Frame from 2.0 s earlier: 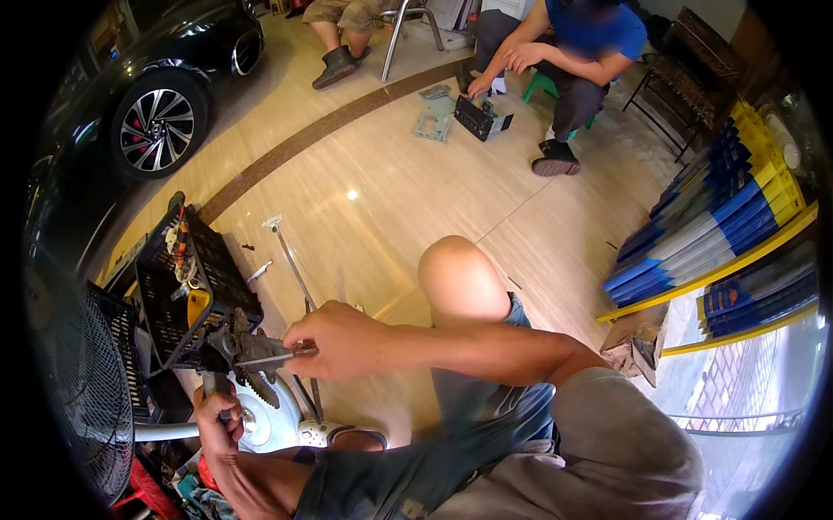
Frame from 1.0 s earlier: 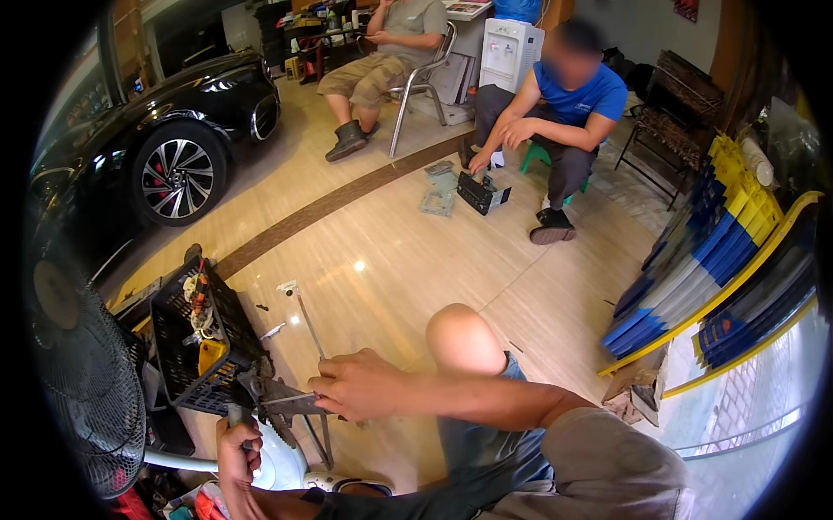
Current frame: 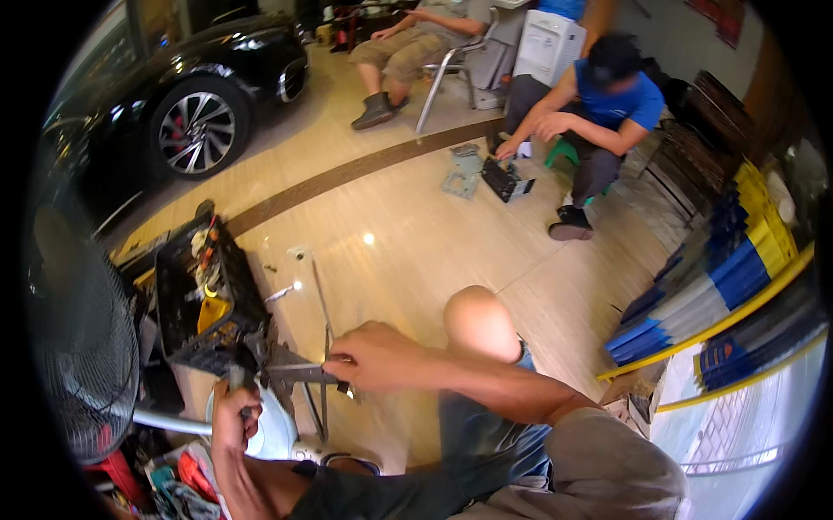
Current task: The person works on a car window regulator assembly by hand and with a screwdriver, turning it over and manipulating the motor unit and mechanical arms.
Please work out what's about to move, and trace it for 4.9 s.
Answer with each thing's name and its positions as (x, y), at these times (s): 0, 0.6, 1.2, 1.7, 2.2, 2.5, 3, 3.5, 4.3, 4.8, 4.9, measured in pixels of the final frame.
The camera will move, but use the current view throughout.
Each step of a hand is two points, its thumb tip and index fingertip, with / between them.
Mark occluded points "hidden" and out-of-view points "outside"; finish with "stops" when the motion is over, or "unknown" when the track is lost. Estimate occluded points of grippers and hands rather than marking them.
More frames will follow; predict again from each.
metal window regulator with motor: (269, 360) (282, 349) stops
red-handled screwdriver: (323, 365) (341, 347) (339, 347) (343, 346) (343, 341) (336, 339) (347, 327) (354, 341) stops
left hand: (256, 384)/(254, 379) (264, 380)/(267, 377) (265, 380)/(267, 377) (269, 383)/(267, 379) (268, 381)/(269, 378) (268, 379)/(270, 378) (270, 378)/(271, 376) (271, 378)/(273, 377) (277, 375)/(278, 374) stops
right hand: (339, 358)/(349, 350) (354, 351)/(357, 338) (351, 353)/(358, 337) (355, 350)/(364, 336) (355, 344)/(362, 335) (349, 350)/(348, 341) (324, 342)/(327, 337) (303, 349)/(320, 348) (306, 346)/(318, 345) (303, 351)/(302, 343) (301, 350)/(297, 342)

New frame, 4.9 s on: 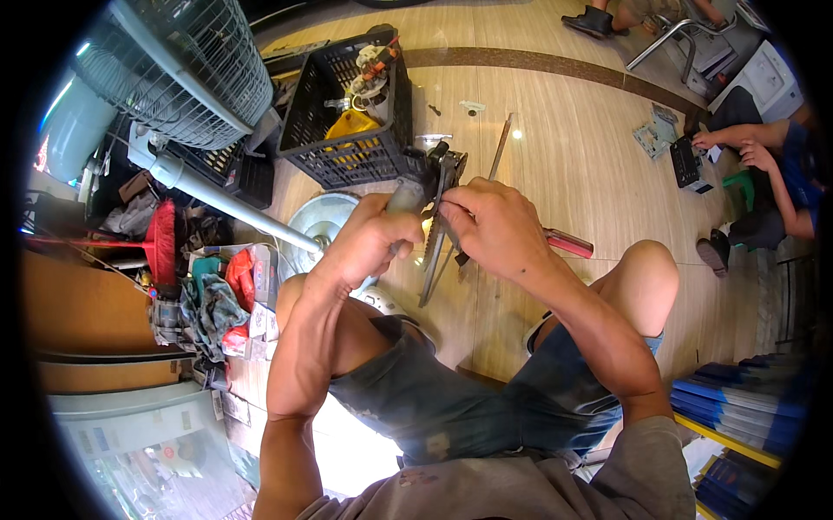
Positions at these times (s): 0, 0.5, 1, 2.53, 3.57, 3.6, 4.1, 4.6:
metal window regulator with motor: (435, 194) (434, 193) (432, 192) hidden (458, 189) (447, 194) (425, 205) (425, 208)
red-handled screwdriver: (523, 229) (520, 230) (516, 232) (468, 248) (535, 320) (525, 325) (519, 335) (525, 317)
right hand: (452, 209)/(449, 199) (444, 207)/(443, 200) (444, 207)/(443, 196) (434, 211)/(437, 202) (531, 283)/(532, 284) (519, 287)/(520, 288) (499, 301)/(505, 303) (515, 268)/(516, 269)

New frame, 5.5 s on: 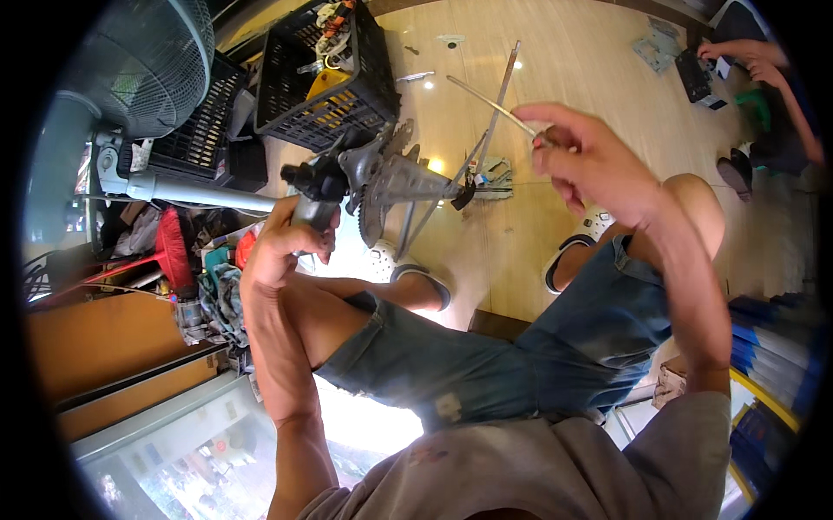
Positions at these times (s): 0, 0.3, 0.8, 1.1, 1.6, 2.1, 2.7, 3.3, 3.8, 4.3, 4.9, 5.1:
metal window regulator with motor: (381, 182) (367, 176) (370, 172) (370, 169) (369, 169) (381, 176) (388, 171) (396, 167) (393, 169) (393, 172) (395, 168) (396, 164)
red-handled screwdriver: (521, 125) (462, 166) (445, 169) (444, 164) (444, 162) (466, 158) (489, 154) (501, 165) (502, 152) (501, 164) (503, 162) (504, 150)
left hand: (317, 247)/(330, 225) (302, 233)/(319, 218) (309, 231)/(326, 217) (309, 230)/(325, 217) (312, 233)/(325, 220) (325, 243)/(329, 227) (337, 243)/(341, 215) (349, 240)/(353, 226) (352, 238)/(354, 228) (353, 242)/(353, 236) (356, 236)/(358, 229) (354, 233)/(357, 225)
right hand: (525, 164)/(517, 137) (479, 194)/(469, 165) (468, 190)/(459, 173) (468, 185)/(459, 167) (464, 185)/(456, 159) (478, 156)/(467, 179) (514, 145)/(496, 151) (516, 163)/(512, 175) (535, 145)/(524, 168) (519, 177)/(522, 177) (518, 165)/(526, 170) (515, 150)/(520, 145)

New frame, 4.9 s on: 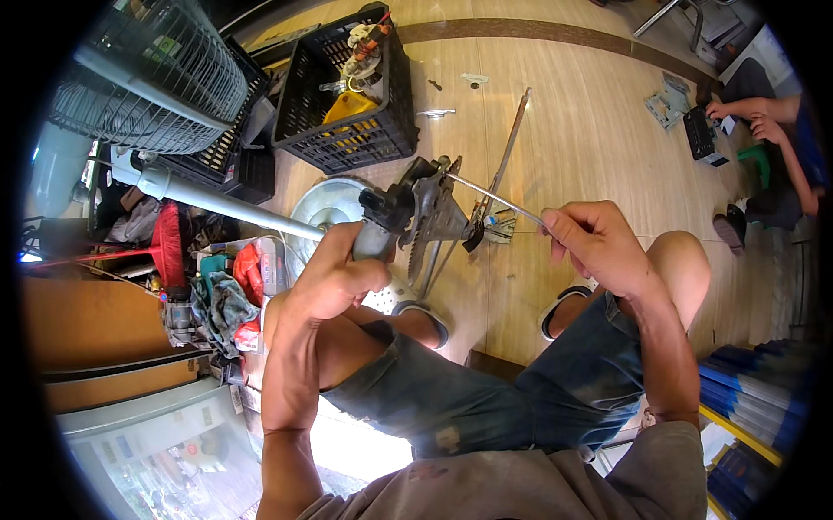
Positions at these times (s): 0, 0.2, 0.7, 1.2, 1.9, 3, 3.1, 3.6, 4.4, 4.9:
red-handled screwdriver: (530, 216) (535, 207) (526, 204) (524, 204) (516, 200) (519, 198) (519, 199) (516, 197) (522, 194) (527, 192)
left hand: (382, 272)/(383, 264) (381, 268)/(383, 260) (378, 263)/(380, 251) (379, 258)/(380, 242) (374, 254)/(376, 245) (375, 253)/(377, 244) (375, 253)/(377, 245) (375, 253)/(375, 243) (378, 256)/(379, 245) (380, 254)/(382, 245)
right hand: (545, 222)/(548, 226) (548, 209)/(549, 202) (543, 206)/(545, 207) (535, 205)/(539, 205) (532, 214)/(543, 214) (537, 204)/(543, 202) (536, 207)/(540, 202) (533, 212)/(542, 210) (540, 206)/(553, 199) (543, 207)/(556, 196)

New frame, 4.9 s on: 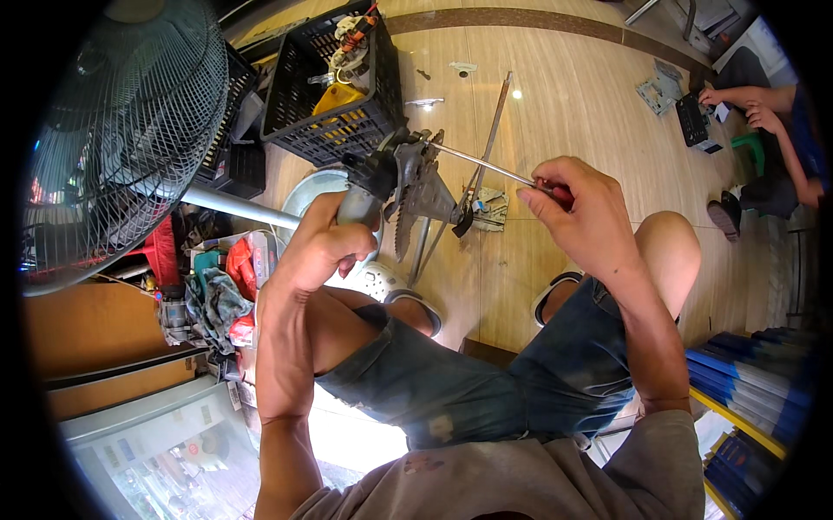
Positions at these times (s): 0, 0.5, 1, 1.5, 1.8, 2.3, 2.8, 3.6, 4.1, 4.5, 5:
metal window regulator with motor: (415, 186) (415, 183) (415, 182) (421, 183) (420, 179) (421, 186) (418, 186) (422, 187) (434, 177) (424, 174) (424, 180)
red-handled screwdriver: (513, 177) (504, 173) (509, 171) (507, 171) (503, 164) (501, 160) (514, 170) (529, 175) (538, 182) (527, 170) (514, 191)
left hand: (366, 242)/(368, 233) (363, 241)/(364, 231) (363, 236)/(366, 230) (366, 234)/(367, 228) (364, 230)/(366, 224) (371, 234)/(372, 226) (370, 237)/(372, 226) (382, 230)/(380, 234) (384, 231)/(384, 236) (375, 226)/(378, 211) (380, 222)/(382, 208)
right hand: (529, 191)/(542, 180) (527, 186)/(535, 185) (527, 192)/(536, 183) (514, 176)/(524, 186) (516, 174)/(526, 179) (488, 161)/(506, 175) (473, 158)/(486, 156) (459, 145)/(470, 145) (458, 143)/(458, 145) (444, 160)/(449, 158) (444, 141)/(449, 148)

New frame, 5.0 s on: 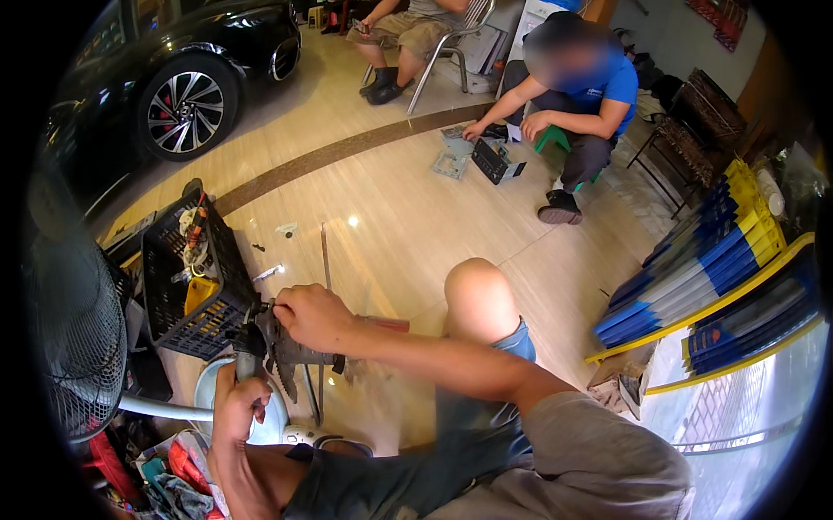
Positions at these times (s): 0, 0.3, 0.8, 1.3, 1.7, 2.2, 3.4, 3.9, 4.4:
metal window regulator with motor: (276, 342) (277, 342) (281, 342) (280, 341) (278, 343) (277, 346) (275, 354) (267, 356) (277, 339)
red-handled screwdriver: (346, 318) (339, 326) (341, 352) (336, 361) (336, 362) (326, 358) (327, 360) (331, 331) (357, 317)
left hand: (260, 384)/(259, 374) (260, 384)/(258, 376) (263, 385)/(262, 378) (262, 384)/(260, 378) (262, 384)/(262, 376) (264, 387)/(263, 383) (271, 385)/(275, 386) (285, 375)/(284, 385) (291, 363)/(294, 373)
right hand: (279, 307)/(286, 309) (275, 301)/(283, 310) (278, 300)/(280, 312) (277, 302)/(280, 313) (276, 301)/(280, 313) (277, 306)/(279, 314) (286, 309)/(290, 312) (302, 295)/(303, 293) (307, 275)/(309, 282)

